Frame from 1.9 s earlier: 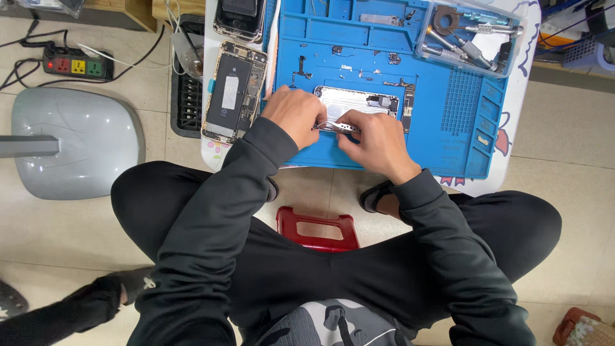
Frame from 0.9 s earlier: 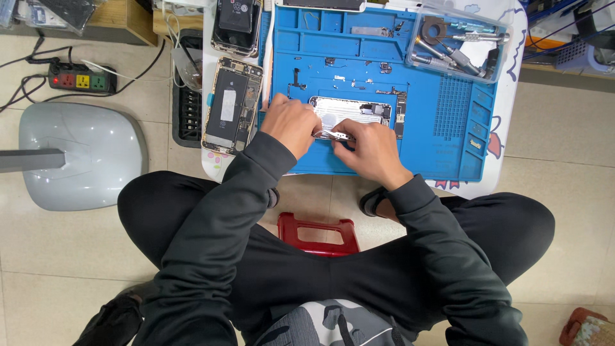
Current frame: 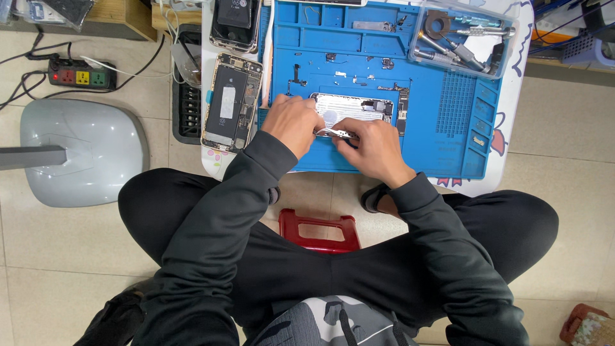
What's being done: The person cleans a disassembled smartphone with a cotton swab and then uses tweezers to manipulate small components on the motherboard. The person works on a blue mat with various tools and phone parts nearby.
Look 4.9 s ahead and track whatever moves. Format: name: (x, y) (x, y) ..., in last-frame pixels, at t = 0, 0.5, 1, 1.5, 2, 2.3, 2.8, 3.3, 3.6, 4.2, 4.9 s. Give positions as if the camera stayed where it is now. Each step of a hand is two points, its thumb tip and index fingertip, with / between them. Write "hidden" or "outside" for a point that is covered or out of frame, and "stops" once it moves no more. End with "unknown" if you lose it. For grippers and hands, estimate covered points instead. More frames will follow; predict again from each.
metal tweezers: (341, 135) (340, 134) (340, 133) (339, 134) (340, 133) (339, 133) (340, 135) (342, 131) (343, 132) (387, 109) (389, 113)
left hand: (312, 132)/(315, 133) (312, 133)/(316, 131) (313, 134)/(314, 132) (312, 132)/(314, 131) (312, 132)/(315, 131) (312, 132)/(315, 131) (312, 131)/(315, 132) (310, 132)/(316, 127) (310, 134)/(325, 99) (309, 133)/(332, 90) (315, 131)/(336, 99)
right hand: (340, 141)/(336, 134) (341, 140)/(336, 134) (341, 140)/(335, 134) (342, 139)/(335, 135) (342, 137)/(334, 133) (341, 137)/(334, 133) (341, 138)/(333, 133) (340, 138)/(335, 127) (340, 139)/(336, 127) (376, 113)/(378, 88) (381, 111)/(378, 105)

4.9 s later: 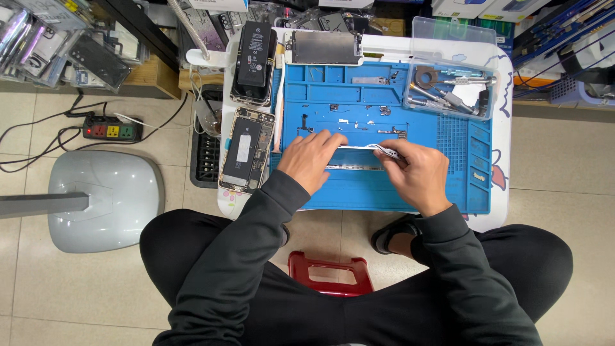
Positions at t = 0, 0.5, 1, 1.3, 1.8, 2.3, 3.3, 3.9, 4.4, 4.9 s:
silver phone rear housing: (357, 157) (360, 154) (362, 155) (363, 156) (363, 154) (364, 155) (365, 155) (366, 155) stops
metal tweezers: (390, 153) (393, 151) (536, 158) (492, 162) (483, 153) (468, 154) (462, 153) (467, 167) (377, 171) (373, 171)
left hand: (323, 171)/(341, 142) (332, 164)/(342, 142) (331, 164)/(342, 143) (331, 163)/(342, 143) (330, 165)/(343, 142) (330, 165)/(342, 144) (330, 163)/(343, 144) (331, 162)/(344, 142) stops
right hand: (383, 151)/(380, 146) (383, 152)/(387, 136) (506, 180)/(512, 134) (476, 150)/(463, 157) (465, 151)/(463, 146) (456, 149)/(454, 144) (453, 151)/(451, 145) (431, 155)/(430, 152) (360, 166)/(355, 162) (359, 166)/(354, 163)

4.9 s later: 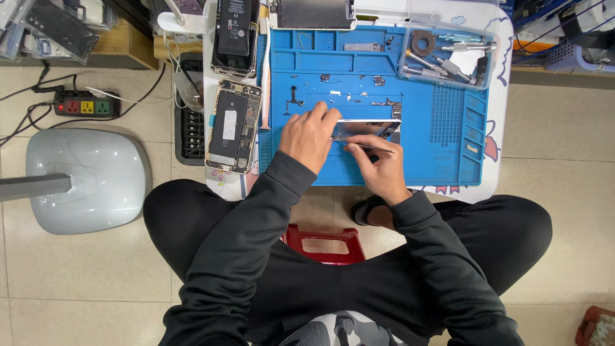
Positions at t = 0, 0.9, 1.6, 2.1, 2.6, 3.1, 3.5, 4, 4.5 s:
metal tweezers: (366, 146) (367, 147) (367, 148) (367, 148) (369, 147) (368, 149) (383, 156) (501, 124) hidden
right hand: (352, 141)/(345, 139) (351, 143)/(345, 140) (351, 143)/(345, 139) (352, 144)/(346, 141) (353, 143)/(348, 141) (352, 144)/(347, 141) (363, 147)/(359, 144) (502, 124)/(498, 106) (451, 145)/(456, 127)

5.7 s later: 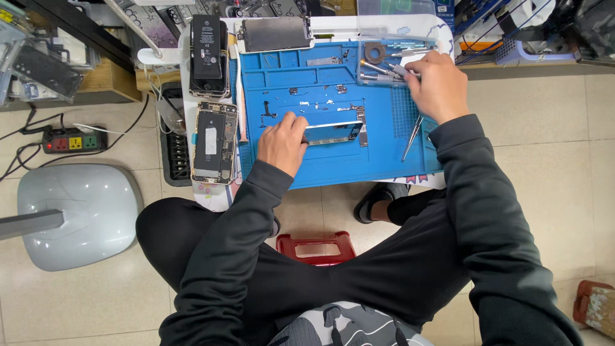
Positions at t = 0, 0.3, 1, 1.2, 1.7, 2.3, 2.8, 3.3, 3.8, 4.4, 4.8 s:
silver phone rear housing: (330, 134) (329, 134) (331, 133) (324, 134) (314, 135) (313, 137) stops
gray precision screwdriver: (403, 72) (402, 72) (361, 101) (329, 126) (318, 130) (316, 132) (315, 132) (316, 134) (315, 132) stops
right hand: (410, 73)/(408, 70) (409, 74)/(410, 70) (372, 86)/(368, 90) (327, 118)/(328, 121) (314, 126)/(317, 131) (312, 128)/(317, 130) (311, 129)/(315, 131) (311, 130)/(315, 132) (312, 130)/(315, 131) (313, 128)/(317, 131) (311, 125)/(313, 130)

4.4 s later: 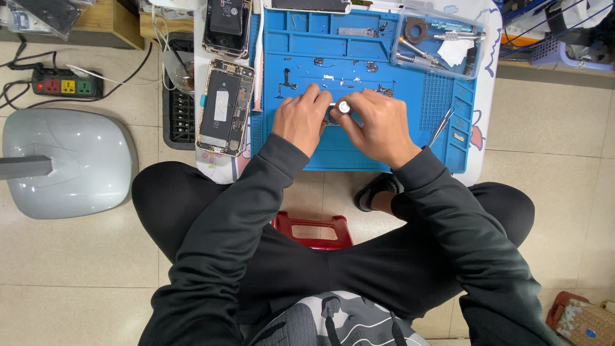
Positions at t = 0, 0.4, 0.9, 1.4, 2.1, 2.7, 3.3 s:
gray precision screwdriver: (338, 111) (336, 111) (317, 108) stops
left hand: (319, 120)/(324, 105) (320, 121)/(324, 105) (320, 124)/(316, 94) (321, 123)/(313, 107) stops
right hand: (340, 108)/(343, 112) (338, 105)/(340, 111) (326, 96)/(326, 91) (329, 95)/(327, 91) stops

